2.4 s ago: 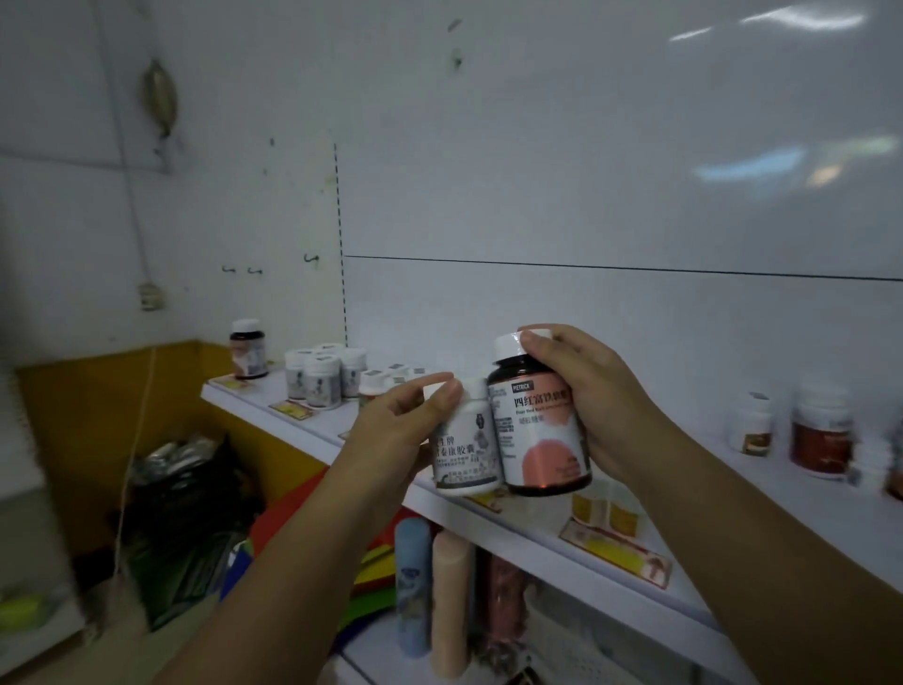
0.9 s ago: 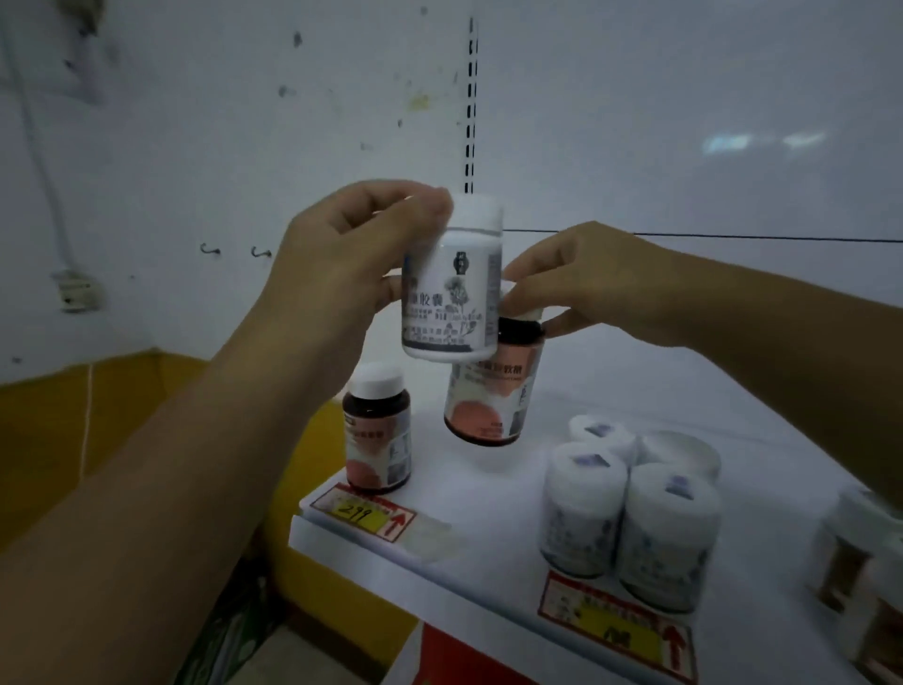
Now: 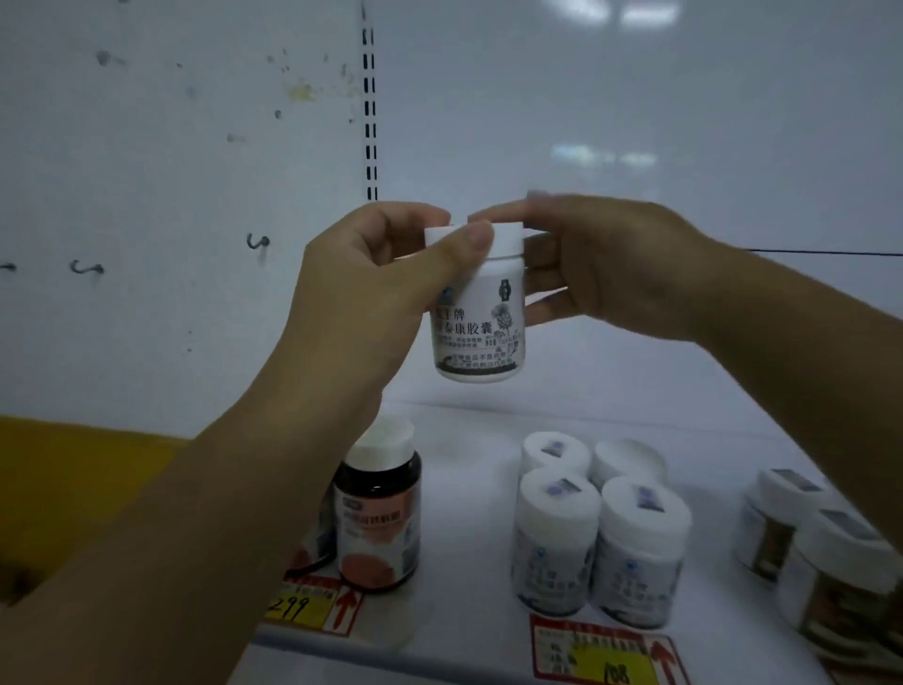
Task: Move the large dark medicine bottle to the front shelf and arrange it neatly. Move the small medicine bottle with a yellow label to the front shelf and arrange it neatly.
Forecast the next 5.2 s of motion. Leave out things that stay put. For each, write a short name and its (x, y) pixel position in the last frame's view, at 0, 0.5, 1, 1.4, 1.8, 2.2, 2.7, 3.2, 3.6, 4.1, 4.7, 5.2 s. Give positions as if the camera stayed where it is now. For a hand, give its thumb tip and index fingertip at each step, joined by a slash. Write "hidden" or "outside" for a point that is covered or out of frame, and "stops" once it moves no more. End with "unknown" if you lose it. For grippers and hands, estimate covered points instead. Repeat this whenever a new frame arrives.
white medicine bottle with grey print: (477, 301) (555, 377) (564, 427) hidden hidden hidden hidden hidden hidden hidden hidden hidden
left hand: (479, 227)/(457, 220) (562, 383)/(551, 339) (569, 417)/(556, 453) (661, 392)/(616, 348) outside/(848, 363) outside outside outside outside outside outside outside
right hand: (511, 211)/(468, 240) (548, 334)/(551, 353) (541, 407)/(536, 423) (629, 380)/(620, 346) outside outside outside outside outside outside outside outside

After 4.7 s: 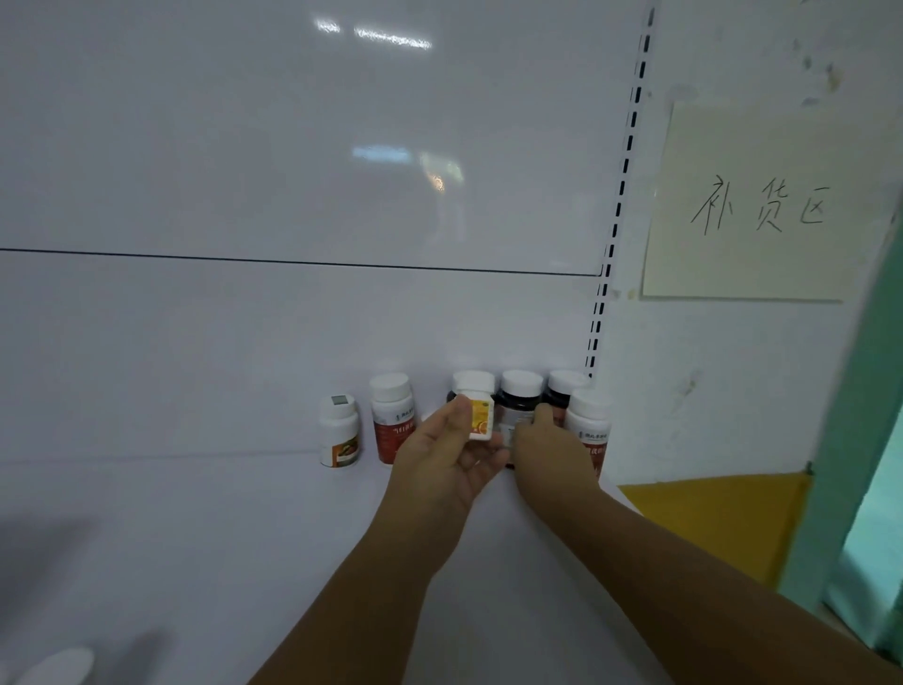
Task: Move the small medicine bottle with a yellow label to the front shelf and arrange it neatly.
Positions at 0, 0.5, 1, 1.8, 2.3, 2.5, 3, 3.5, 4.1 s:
small white bottle with yellow label: (476, 412) (458, 428) (467, 426) (183, 379) outside (12, 499) (77, 611) (67, 622) hidden
small white bottle with yellow label: hidden (507, 444) (508, 440) (267, 372) outside (84, 493) (121, 599) (117, 622) (123, 619)
left hand: (465, 401)/(484, 397) (452, 411)/(469, 412) (462, 412)/(487, 414) (167, 365)/(187, 305) outside (12, 500)/(53, 436) (64, 601)/(103, 558) (83, 607)/(112, 581) outside/(98, 655)
right hand: (525, 435)/(517, 418) (519, 416)/(510, 417) (508, 428)/(500, 404) (283, 328)/(261, 304) outside (94, 455)/(82, 441) (124, 584)/(119, 552) (114, 614)/(108, 591) outside/(105, 603)

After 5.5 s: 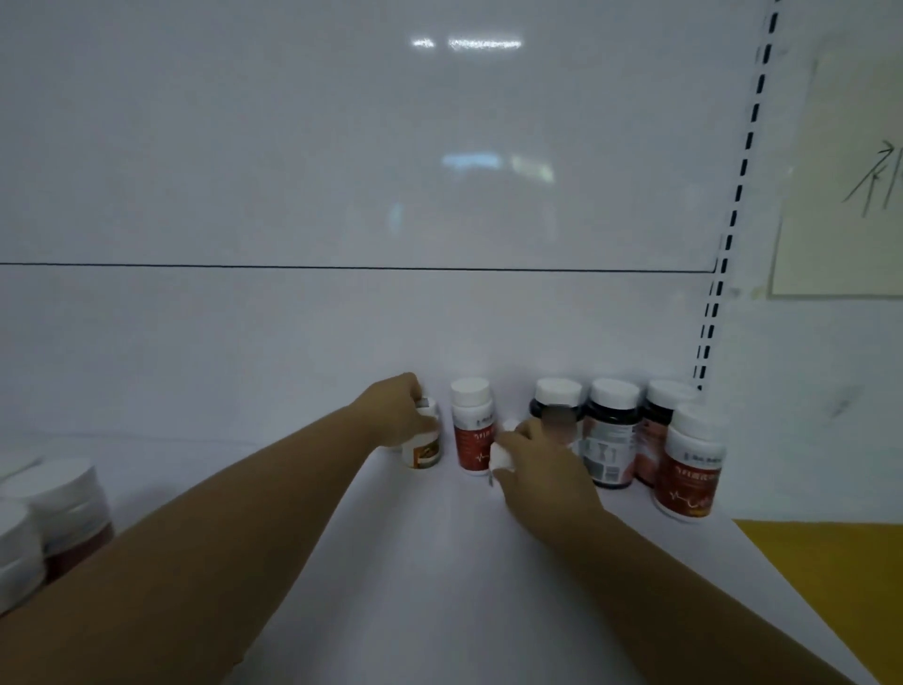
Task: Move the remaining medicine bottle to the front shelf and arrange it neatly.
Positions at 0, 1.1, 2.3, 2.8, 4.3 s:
white bottle with orange and green label: (420, 434) outside outside outside outside
small white bottle with yellow label: (502, 459) outside outside outside (193, 493)
left hand: (439, 417)/(422, 400) outside outside outside (98, 460)/(159, 432)
right hand: (494, 457)/(494, 427) outside outside outside (209, 485)/(202, 435)

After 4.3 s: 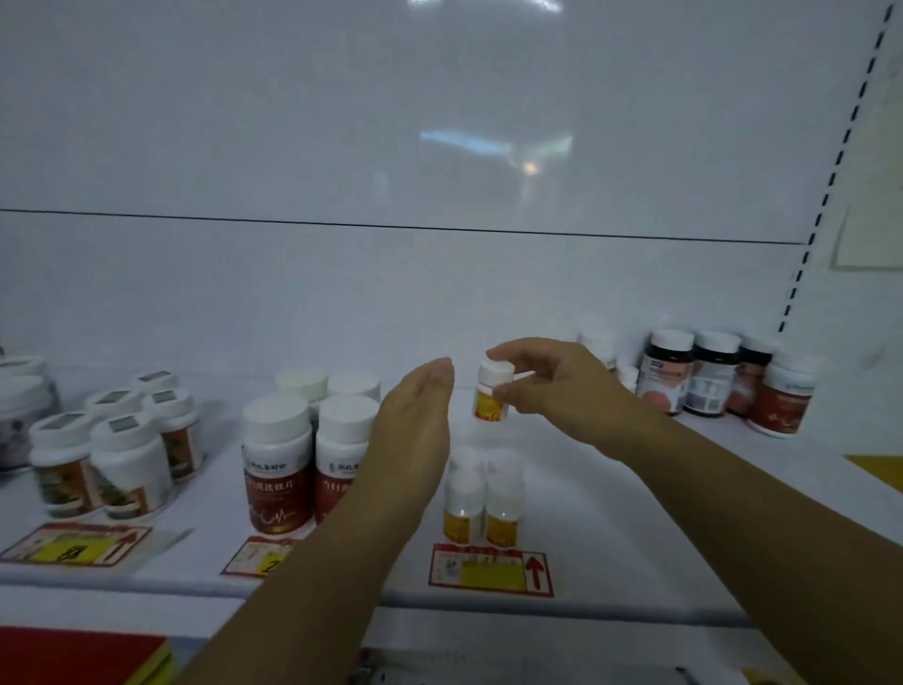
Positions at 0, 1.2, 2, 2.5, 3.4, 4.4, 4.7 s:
small white bottle with yellow label: (492, 391) hidden hidden hidden (534, 436) hidden hidden
large dark bottle with pink label: (665, 371) (665, 371) (664, 368) (660, 371) (699, 333) (94, 311) (165, 259)
white bottle with red label: (782, 395) (782, 395) (834, 381) (813, 383) (842, 346) (130, 305) (263, 233)
left hand: (443, 362)/(451, 349) (567, 328)/(558, 311) (697, 400)/(664, 384) (700, 393)/(655, 376) (735, 343)/(692, 320) (100, 268)/(119, 227) (164, 232)/(155, 194)
right hand: (491, 389)/(483, 352) (516, 410)/(507, 407) (773, 370)/(804, 342) (760, 408)/(784, 383) (756, 379)/(770, 299) (297, 214)/(303, 183) (320, 157)/(312, 183)

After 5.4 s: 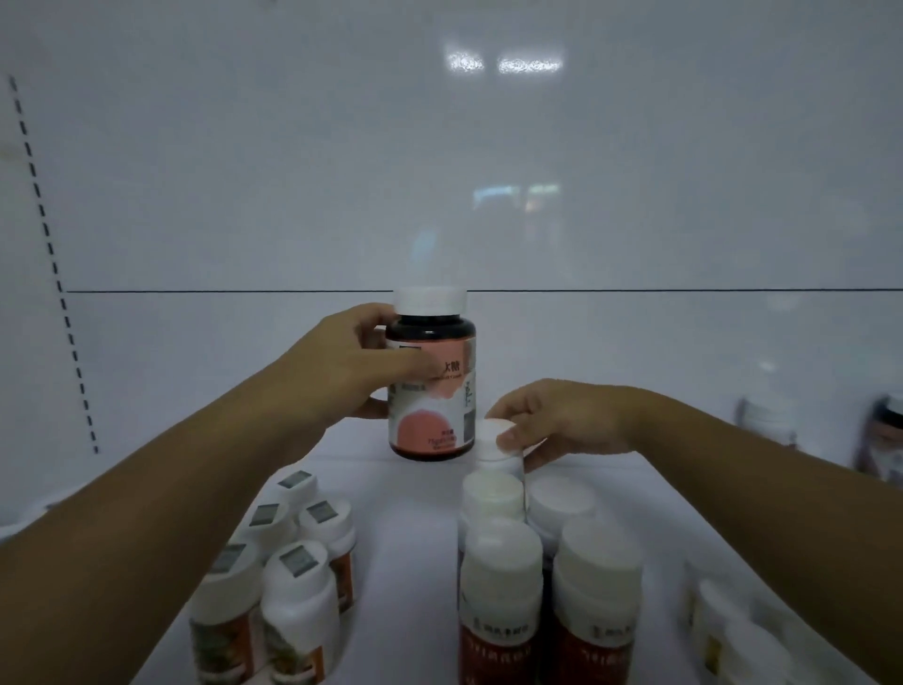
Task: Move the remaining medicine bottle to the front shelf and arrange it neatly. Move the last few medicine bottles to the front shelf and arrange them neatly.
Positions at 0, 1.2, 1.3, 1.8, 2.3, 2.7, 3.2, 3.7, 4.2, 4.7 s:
large dark bottle with pink label: (430, 373) outside outside outside outside outside outside hidden hidden hidden
left hand: (434, 364)/(434, 326) outside outside outside outside outside outside (7, 506)/(120, 408) outside/(814, 507) outside/(874, 369)
right hand: (496, 443)/(480, 438) outside outside outside outside outside outside (15, 653)/(171, 477) outside outside

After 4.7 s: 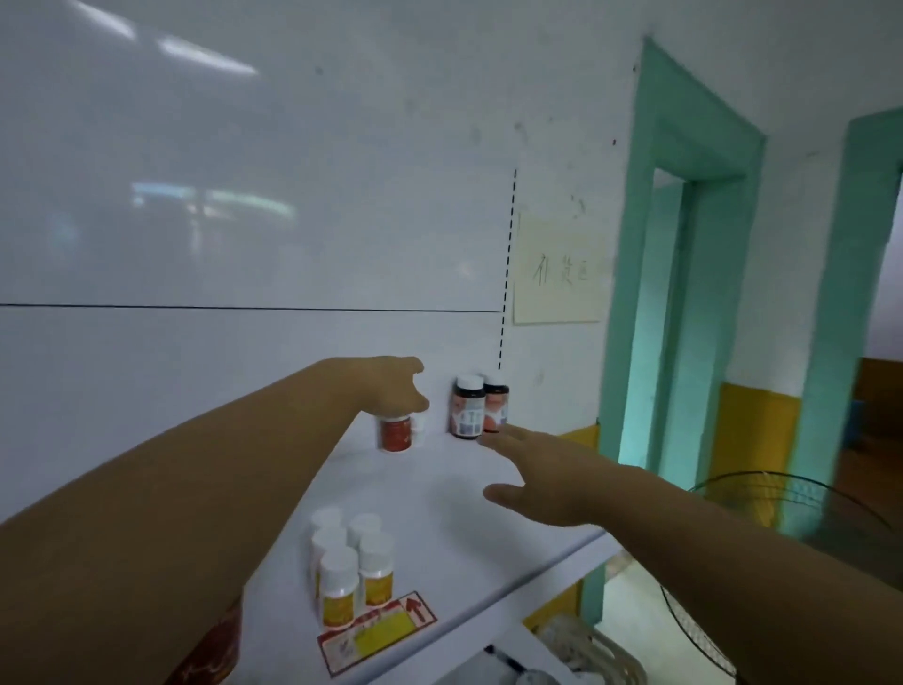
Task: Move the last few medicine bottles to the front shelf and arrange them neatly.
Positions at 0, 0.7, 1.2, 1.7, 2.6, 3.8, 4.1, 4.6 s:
white bottle with red label: (395, 424) (401, 416) (407, 415) (418, 406) (342, 431) (365, 393) (267, 336) (201, 475)
small white bottle with yellow label: (418, 428) (423, 424) (421, 424) (436, 394) (413, 423) (353, 511) stops
left hand: (429, 398)/(421, 360) (421, 433)/(386, 393) (426, 428)/(387, 388) (436, 406)/(409, 385) (368, 462)/(303, 390) (381, 427)/(345, 378) (276, 367)/(243, 319) (122, 450)/(160, 439)
right hand: (480, 486)/(474, 427) (423, 428)/(418, 406) (420, 424)/(420, 406) (438, 386)/(432, 372) (433, 395)/(392, 382) (398, 338)/(349, 345) (293, 273)/(255, 271) (208, 465)/(189, 458)

